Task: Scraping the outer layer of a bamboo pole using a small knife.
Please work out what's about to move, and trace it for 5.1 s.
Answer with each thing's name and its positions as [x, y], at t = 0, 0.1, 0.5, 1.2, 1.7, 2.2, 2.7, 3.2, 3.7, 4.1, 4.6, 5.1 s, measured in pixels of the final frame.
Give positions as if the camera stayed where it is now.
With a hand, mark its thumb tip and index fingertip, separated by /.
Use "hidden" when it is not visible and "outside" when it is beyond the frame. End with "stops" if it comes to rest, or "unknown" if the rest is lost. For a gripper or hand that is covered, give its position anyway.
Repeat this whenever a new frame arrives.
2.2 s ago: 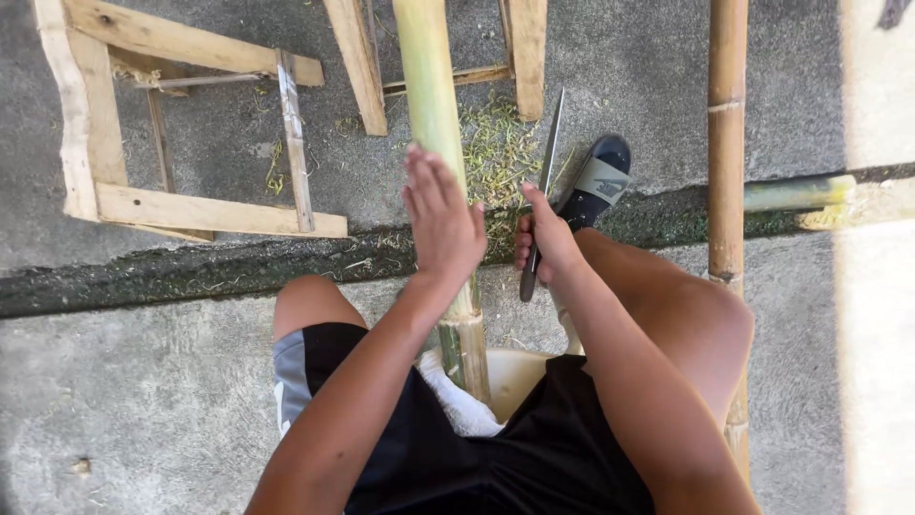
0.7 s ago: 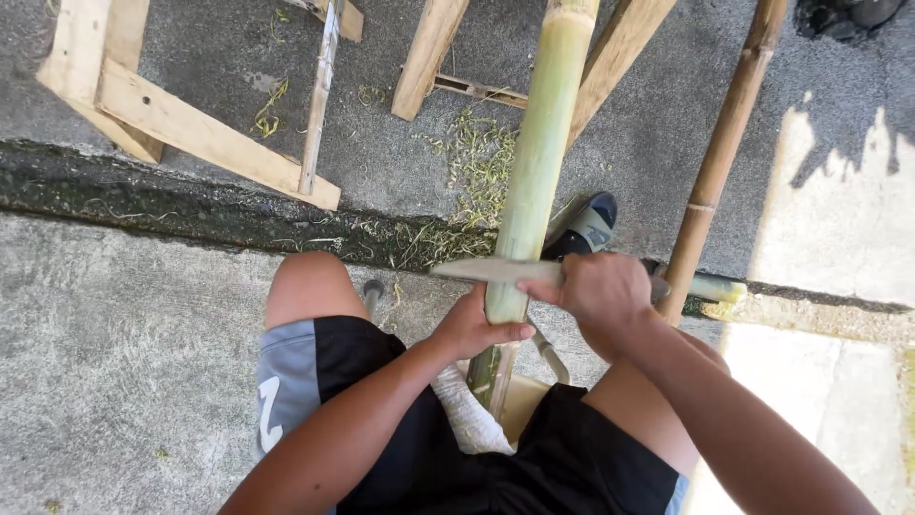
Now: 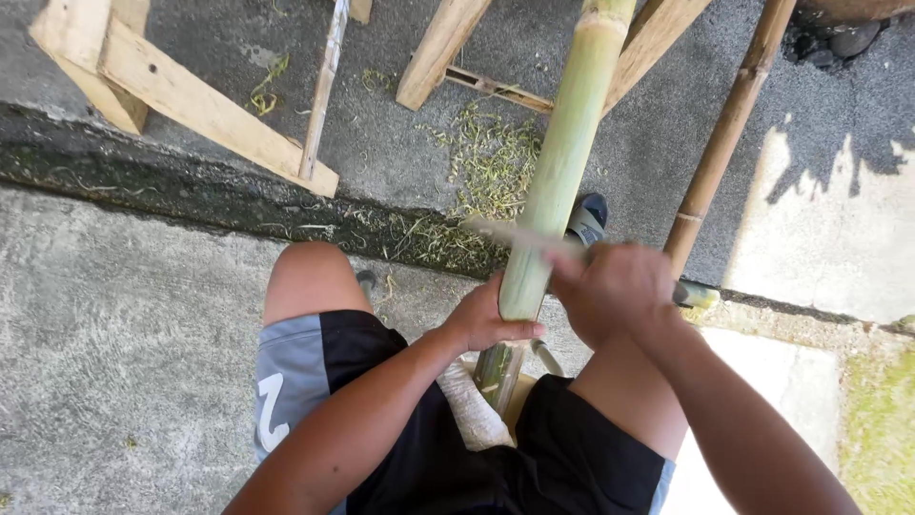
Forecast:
green bamboo pole: [552, 193] [557, 199] [567, 192] [573, 190] [574, 187] [571, 189] [575, 195] [571, 191] [569, 195] [573, 195] [556, 211] [532, 213]
knife with dark handle: [575, 256] [590, 249] [572, 278] [627, 213] [575, 276] [591, 267] [644, 206] [596, 251] [603, 225] [627, 203] [672, 234] [663, 226]
left hand: [541, 336]/[534, 278] [543, 338]/[528, 279] [548, 339]/[533, 279] [555, 337]/[539, 282] [557, 334]/[541, 276] [552, 335]/[541, 281] [558, 337]/[537, 286] [553, 334]/[541, 284] [554, 336]/[532, 287] [552, 336]/[530, 287] [610, 156]/[565, 153] [526, 315]/[502, 271]
right hand: [541, 279]/[591, 288] [559, 247]/[613, 274] [547, 278]/[611, 301] [580, 244]/[626, 247] [551, 287]/[610, 293] [574, 257]/[629, 266] [609, 222]/[663, 252] [568, 281]/[632, 275] [581, 219]/[661, 236] [587, 242]/[646, 226] [710, 224]/[652, 263] [692, 220]/[634, 258]

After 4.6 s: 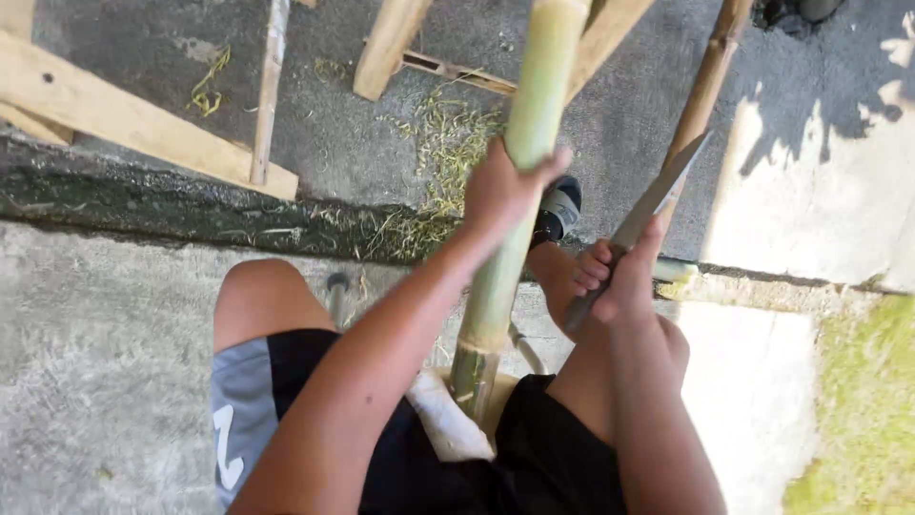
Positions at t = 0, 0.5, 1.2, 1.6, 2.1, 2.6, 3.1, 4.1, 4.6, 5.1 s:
green bamboo pole: [516, 212] [492, 215] [503, 223] [507, 224] [505, 230] [499, 229] [496, 232] [497, 231] [499, 227] [489, 221]
knife with dark handle: [629, 232] [621, 225] [529, 296] [535, 305] [537, 262] [539, 287] [538, 289] [540, 273] [560, 205] [579, 229]
left hand: [566, 156]/[523, 153] [489, 320]/[463, 276] [484, 302]/[476, 269] [475, 292]/[490, 273] [479, 256]/[492, 262] [482, 279]/[487, 273] [481, 280]/[489, 266] [486, 260]/[492, 255] [499, 214]/[485, 202] [494, 199]/[480, 192]
right hand: [665, 222]/[612, 261] [647, 218]/[594, 257] [510, 313]/[560, 318] [513, 319]/[569, 323] [514, 273]/[569, 291] [517, 301]/[544, 267] [518, 302]/[573, 313] [521, 287]/[569, 301] [539, 216]/[587, 248] [609, 214]/[567, 251]

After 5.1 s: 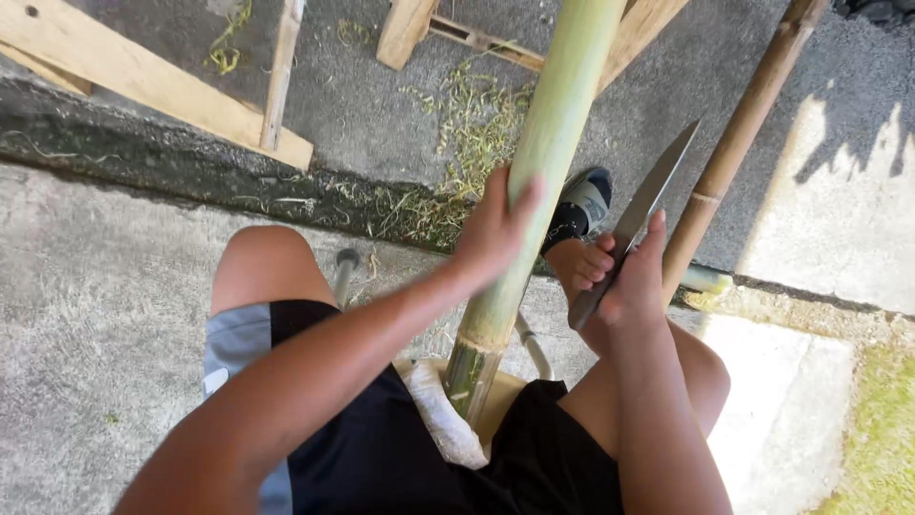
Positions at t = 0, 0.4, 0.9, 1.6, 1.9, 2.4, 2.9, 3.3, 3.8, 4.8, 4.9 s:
green bamboo pole: [526, 210] [536, 212] [531, 216] [536, 214] [523, 220] [494, 225] [487, 228] [475, 216] [492, 222] [510, 227] [498, 222]
knife with dark handle: [631, 226] [627, 217] [635, 208] [635, 201] [635, 200] [628, 206] [618, 214] [494, 312] [464, 343] [470, 330] [462, 332]
left hand: [533, 187]/[521, 177] [517, 187]/[531, 211] [491, 218]/[515, 240] [550, 94]/[551, 155] [525, 146]/[539, 175] [502, 154]/[502, 151] [529, 114]/[506, 151] [441, 318]/[430, 302] [464, 296]/[460, 275] [466, 286]/[462, 245] [461, 279]/[455, 245]
right hand: [669, 212]/[613, 249] [661, 213]/[603, 253] [670, 209]/[610, 247] [660, 204]/[605, 243] [662, 203]/[607, 239] [649, 213]/[597, 246] [630, 233]/[579, 266] [497, 318]/[504, 339] [464, 365]/[487, 358] [470, 353]/[494, 348] [463, 353]/[486, 349]

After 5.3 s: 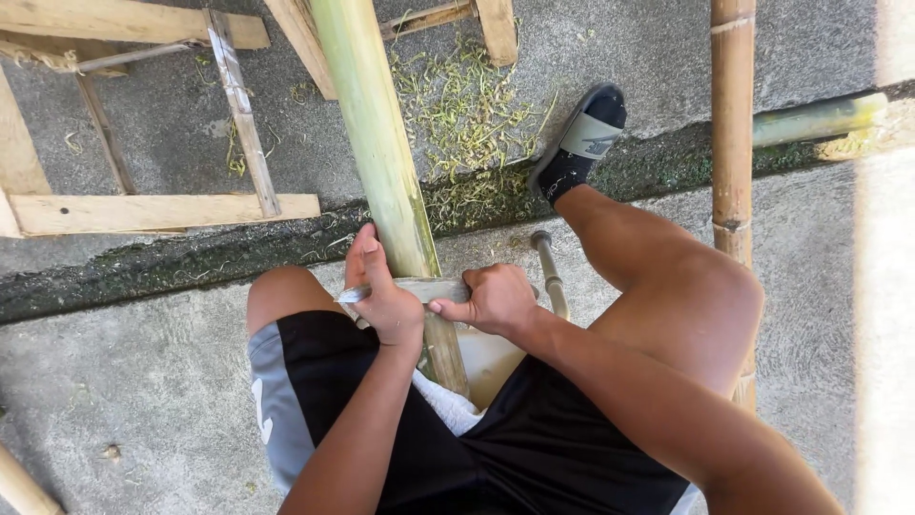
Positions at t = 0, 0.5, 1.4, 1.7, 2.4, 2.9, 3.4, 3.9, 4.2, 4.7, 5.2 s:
green bamboo pole: [395, 200] [387, 193] [389, 201] [387, 198] [386, 193] [387, 197] [390, 182] stops
knife with dark handle: [436, 292] [427, 228] [430, 271] [428, 212] [430, 223] [429, 220] [433, 223] [432, 230] [424, 193] [423, 193] [420, 167]
left hand: [369, 243]/[373, 225] [362, 179]/[356, 178] [364, 225]/[370, 208] [369, 160]/[381, 186] [369, 162]/[381, 183] [374, 156]/[381, 176] [385, 166]/[382, 177] [383, 177]/[371, 183] [374, 131]/[370, 149] [373, 130]/[369, 147] [373, 95]/[369, 133]
right hand: [431, 310]/[482, 300] [419, 245]/[470, 239] [421, 293]/[473, 286] [418, 232]/[470, 227] [418, 237]/[472, 240] [420, 235]/[470, 237] [425, 245]/[473, 244] [426, 253]/[476, 253] [417, 219]/[468, 222] [416, 220]/[469, 226] [412, 192]/[465, 204]

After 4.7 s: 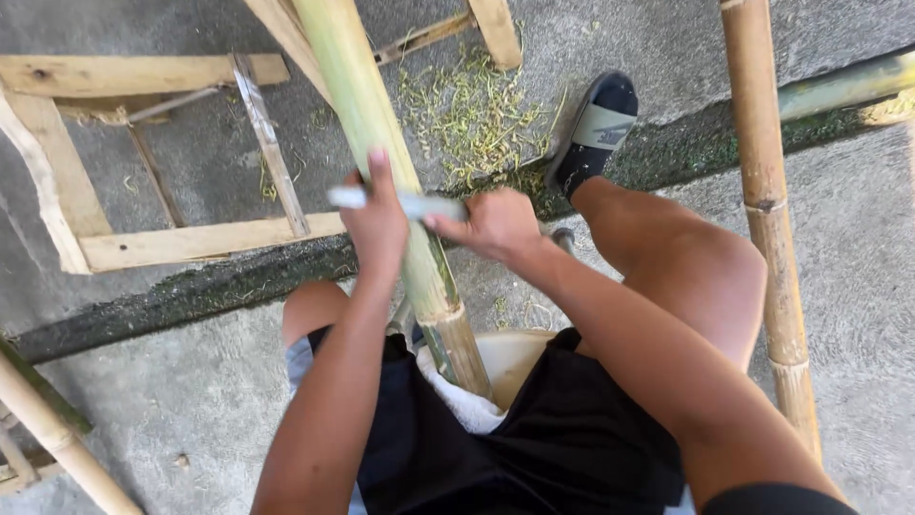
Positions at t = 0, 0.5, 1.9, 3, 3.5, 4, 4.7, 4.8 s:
green bamboo pole: [400, 200] [401, 204] [407, 216] [416, 222] stops
knife with dark handle: [433, 207] [429, 183] [456, 293] [471, 222] [467, 255] [469, 313] [476, 245] [464, 312]
left hand: [378, 154]/[381, 169] [377, 122]/[381, 156] [474, 328]/[435, 303] [477, 331]/[448, 308] [475, 331]/[456, 306] [476, 334]/[442, 304] stops
right hand: [427, 234]/[482, 235] [422, 207]/[476, 214] [451, 300]/[489, 269] [462, 249]/[507, 253] [464, 306]/[499, 274] [471, 333]/[512, 298] [470, 264]/[510, 267] [463, 310]/[501, 286]

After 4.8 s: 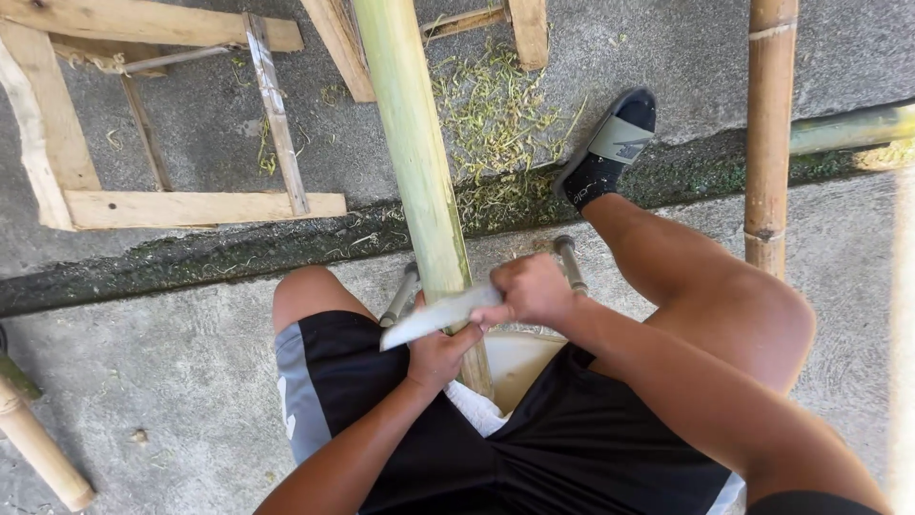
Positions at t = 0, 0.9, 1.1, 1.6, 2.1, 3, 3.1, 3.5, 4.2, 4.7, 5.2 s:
green bamboo pole: [429, 203] [439, 199] [444, 186] [448, 173] [455, 165] [462, 71] [458, 71] [477, 83] [458, 99] [448, 127] [436, 143]
knife with dark handle: [473, 302] [489, 155] [528, 120] [488, 174] [499, 197] [641, 319] [630, 304] [594, 193] [579, 145] [551, 166] [559, 244]
left hand: [482, 325]/[454, 292] [489, 322]/[461, 291] [494, 320]/[464, 285] [499, 316]/[465, 279] [503, 315]/[471, 277] [477, 70]/[463, 91] [463, 71]/[469, 98] [518, 120]/[462, 106] [475, 140]/[483, 113] [471, 217]/[451, 186] [485, 296]/[486, 277]
right hand: [474, 300]/[511, 279] [479, 179]/[504, 207] [523, 131]/[535, 189] [477, 186]/[525, 181] [485, 197]/[535, 167] [671, 288]/[625, 357] [663, 260]/[615, 326] [585, 169]/[583, 210] [559, 144]/[571, 168] [526, 158]/[534, 181] [539, 249]/[554, 267]

